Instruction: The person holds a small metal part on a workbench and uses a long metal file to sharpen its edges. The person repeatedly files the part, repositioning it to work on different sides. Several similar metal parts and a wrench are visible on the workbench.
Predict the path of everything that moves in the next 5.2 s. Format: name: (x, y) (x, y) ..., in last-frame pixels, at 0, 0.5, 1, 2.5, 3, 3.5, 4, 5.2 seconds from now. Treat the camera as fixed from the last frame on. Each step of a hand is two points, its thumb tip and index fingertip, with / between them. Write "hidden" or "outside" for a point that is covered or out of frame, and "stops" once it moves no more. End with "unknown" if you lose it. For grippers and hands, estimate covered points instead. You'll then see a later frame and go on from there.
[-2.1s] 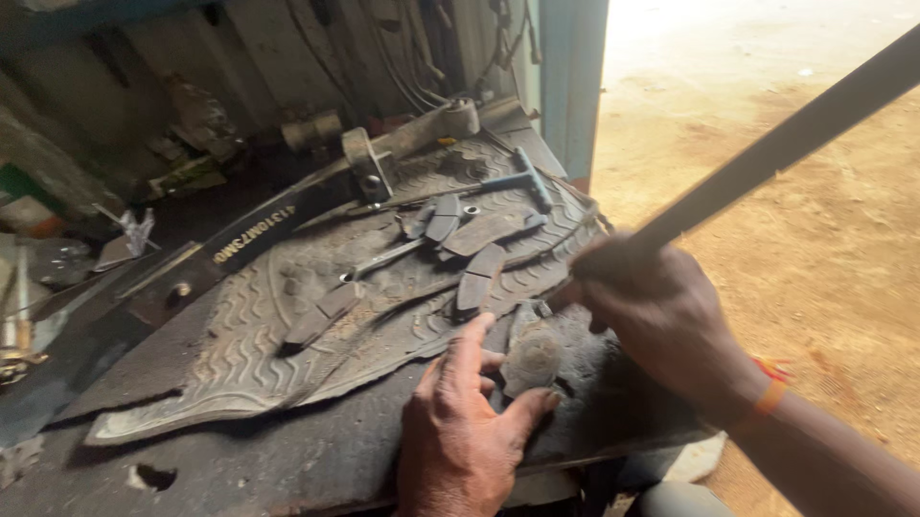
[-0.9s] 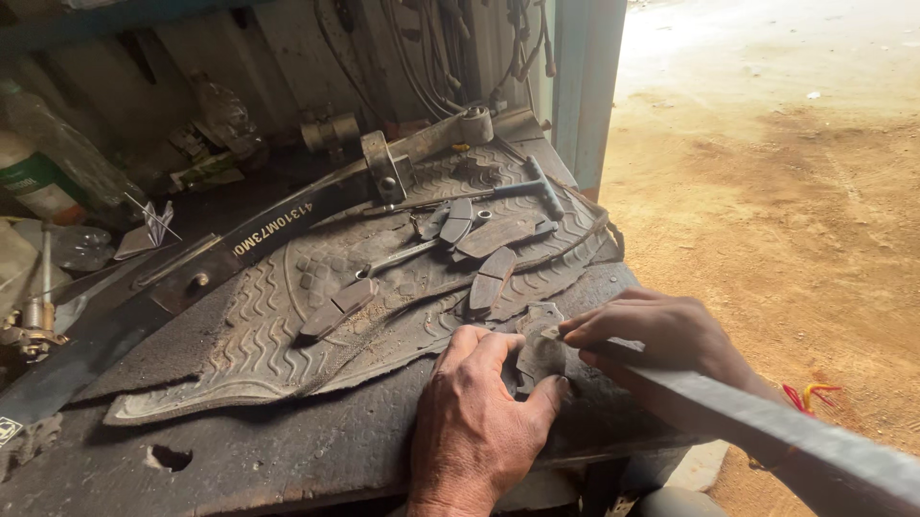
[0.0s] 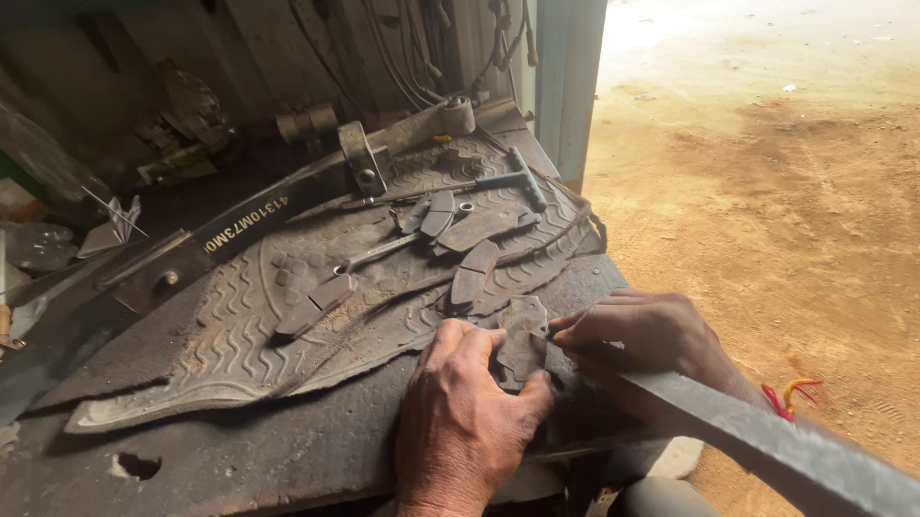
long flat metal blade (file): (755, 435) (762, 442) (763, 418) (728, 445) (756, 445) (804, 249) (776, 207) (760, 224)
right hand: (589, 362)/(576, 346) (595, 372)/(570, 355) (576, 363)/(564, 358) (559, 338)/(541, 332) (568, 353)/(534, 324) (596, 289)/(586, 273) (569, 309)/(560, 307) (570, 319)/(558, 310)

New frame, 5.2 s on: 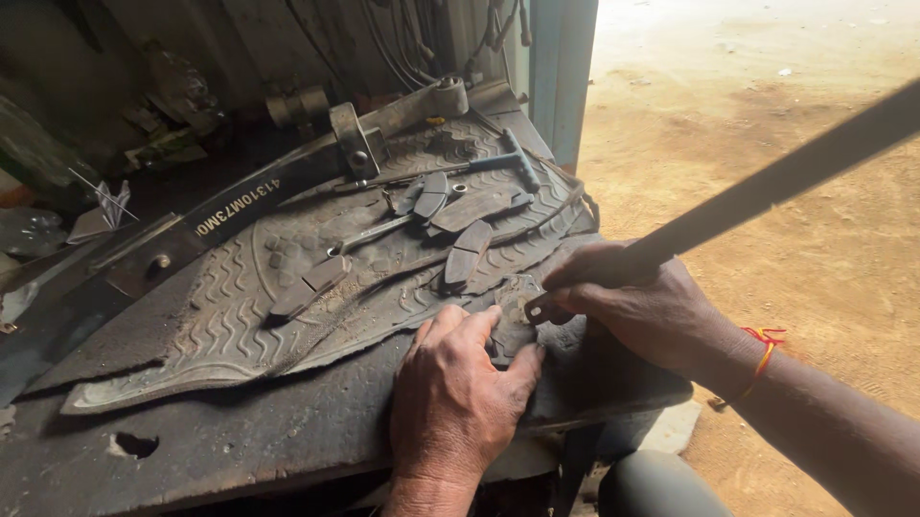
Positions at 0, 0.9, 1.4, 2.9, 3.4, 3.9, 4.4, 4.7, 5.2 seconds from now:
long flat metal blade (file): (740, 201) (727, 177) (725, 187) (704, 178) (710, 176) (720, 182) (696, 175) (692, 180) (699, 195)
left hand: (538, 350)/(497, 306) (532, 347)/(496, 325) (532, 351)/(494, 324) (530, 350)/(492, 321) (535, 348)/(494, 327) (537, 353)/(492, 319) (537, 350)/(494, 331) (537, 352)/(496, 321) (536, 353)/(496, 322)
right hand: (557, 298)/(545, 289) (541, 288)/(531, 280) (538, 296)/(529, 290) (531, 294)/(523, 287) (532, 298)/(515, 299) (531, 276)/(518, 270) (523, 289)/(508, 290) (520, 286)/(512, 279) (522, 276)/(514, 268)

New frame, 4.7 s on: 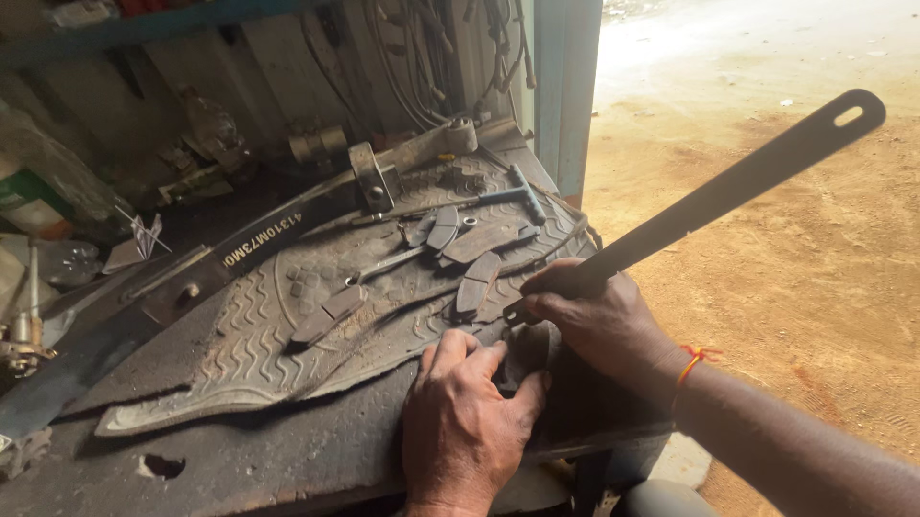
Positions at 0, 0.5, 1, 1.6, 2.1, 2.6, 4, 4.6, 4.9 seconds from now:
long flat metal blade (file): (693, 211) (700, 225) (730, 241) (686, 404) (711, 374) (799, 198) (664, 338) (712, 372) (701, 350)
left hand: (546, 377)/(507, 346) (546, 378)/(507, 348) (544, 381)/(500, 345) (546, 371)/(509, 366) (541, 378)/(504, 369) (544, 375)/(503, 348) stops
right hand: (530, 312)/(522, 305) (532, 303)/(524, 295) (541, 297)/(533, 286) (550, 338)/(532, 328) (547, 318)/(532, 305) (674, 295)/(656, 292) (678, 353)/(665, 345) (672, 347)/(670, 306) (645, 301)/(636, 287)

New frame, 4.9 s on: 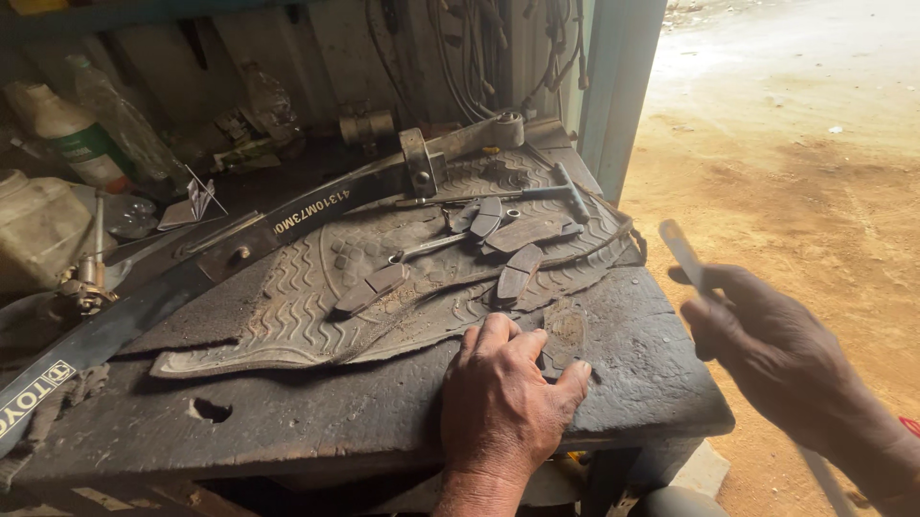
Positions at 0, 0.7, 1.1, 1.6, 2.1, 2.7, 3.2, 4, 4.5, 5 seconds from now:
long flat metal blade (file): (747, 366) (720, 358) (712, 340) (745, 354) (734, 347) (745, 362) (728, 334) (751, 350) (765, 356) (755, 359)
worn grey brake pad: (563, 335) (566, 340) (563, 339) (561, 350) (555, 351) (560, 357) (556, 344) (563, 336) stops
right hand: (694, 309)/(683, 296) (598, 309)/(584, 298) (579, 300)/(570, 295) (573, 321)/(576, 320) (571, 323)/(567, 324) (568, 320)/(576, 325) (568, 321)/(572, 317) (603, 317)/(583, 302) (595, 309)/(589, 304) (588, 302)/(587, 299)

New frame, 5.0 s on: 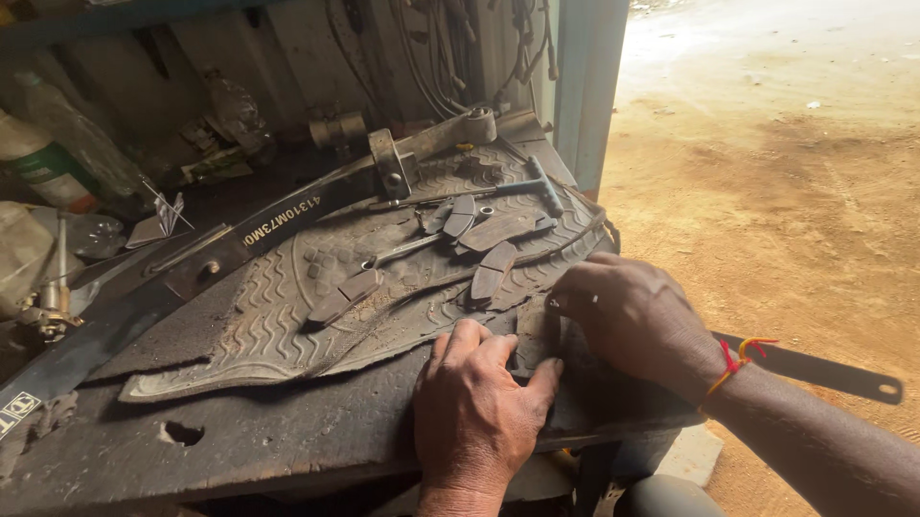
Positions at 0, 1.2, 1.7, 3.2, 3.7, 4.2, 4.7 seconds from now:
long flat metal blade (file): (726, 348) (720, 355) (700, 335) (729, 341) (723, 321) (714, 337) (705, 333)
worn grey brake pad: (536, 335) (552, 340) (560, 342) (561, 330) (562, 324) (565, 339) (564, 336)
right hand: (562, 300)/(561, 297) (542, 324)/(549, 317) (552, 323)/(561, 323) (578, 329)/(583, 330) (554, 316)/(554, 317) (538, 320)/(551, 318) (540, 300)/(554, 296)

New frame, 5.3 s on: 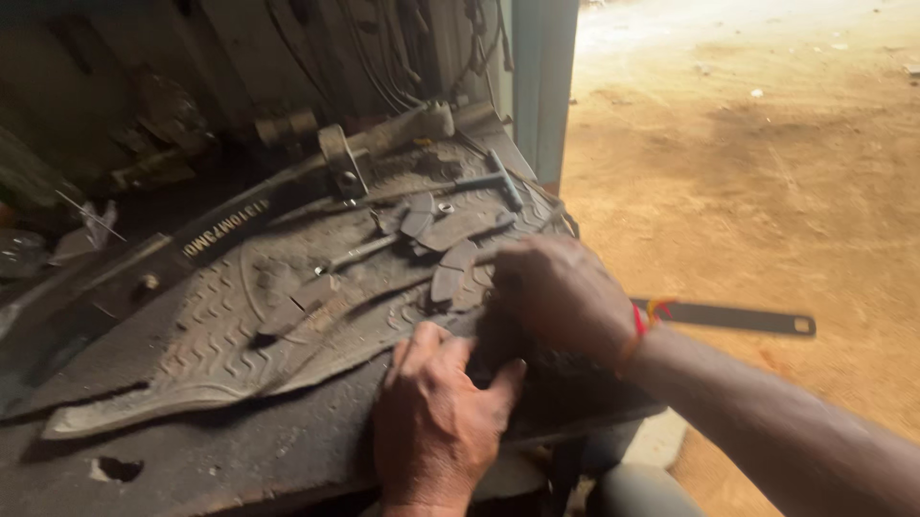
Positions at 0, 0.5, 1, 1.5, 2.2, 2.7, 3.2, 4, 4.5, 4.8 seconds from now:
long flat metal blade (file): (647, 310) (677, 342) (675, 339) (674, 339) (676, 338) (670, 340) (677, 322) (681, 299) (711, 302) (714, 302)
worn grey brake pad: (497, 345) (518, 329) (545, 324) (581, 317) (581, 317) (545, 333) (529, 332) (497, 331) stops
slotted brown brake pad: (453, 273) (453, 273) (453, 273) (465, 262) (478, 252) (464, 271) stops
left hand: (524, 364)/(480, 349) (503, 370)/(467, 324) (499, 351)/(464, 325) (537, 339)/(498, 307) (453, 233)/(450, 237) (477, 357)/(483, 345) (512, 388)/(475, 276) (509, 375)/(481, 293) (517, 384)/(476, 278) (520, 386)/(469, 275)
right hand: (500, 295)/(495, 279) (549, 265)/(556, 264) (543, 265)/(547, 267) (541, 257)/(552, 256) (546, 250)/(554, 249) (536, 263)/(546, 263) (535, 305)/(529, 289) (535, 358)/(533, 334) (540, 352)/(529, 346) (515, 337)/(517, 340)

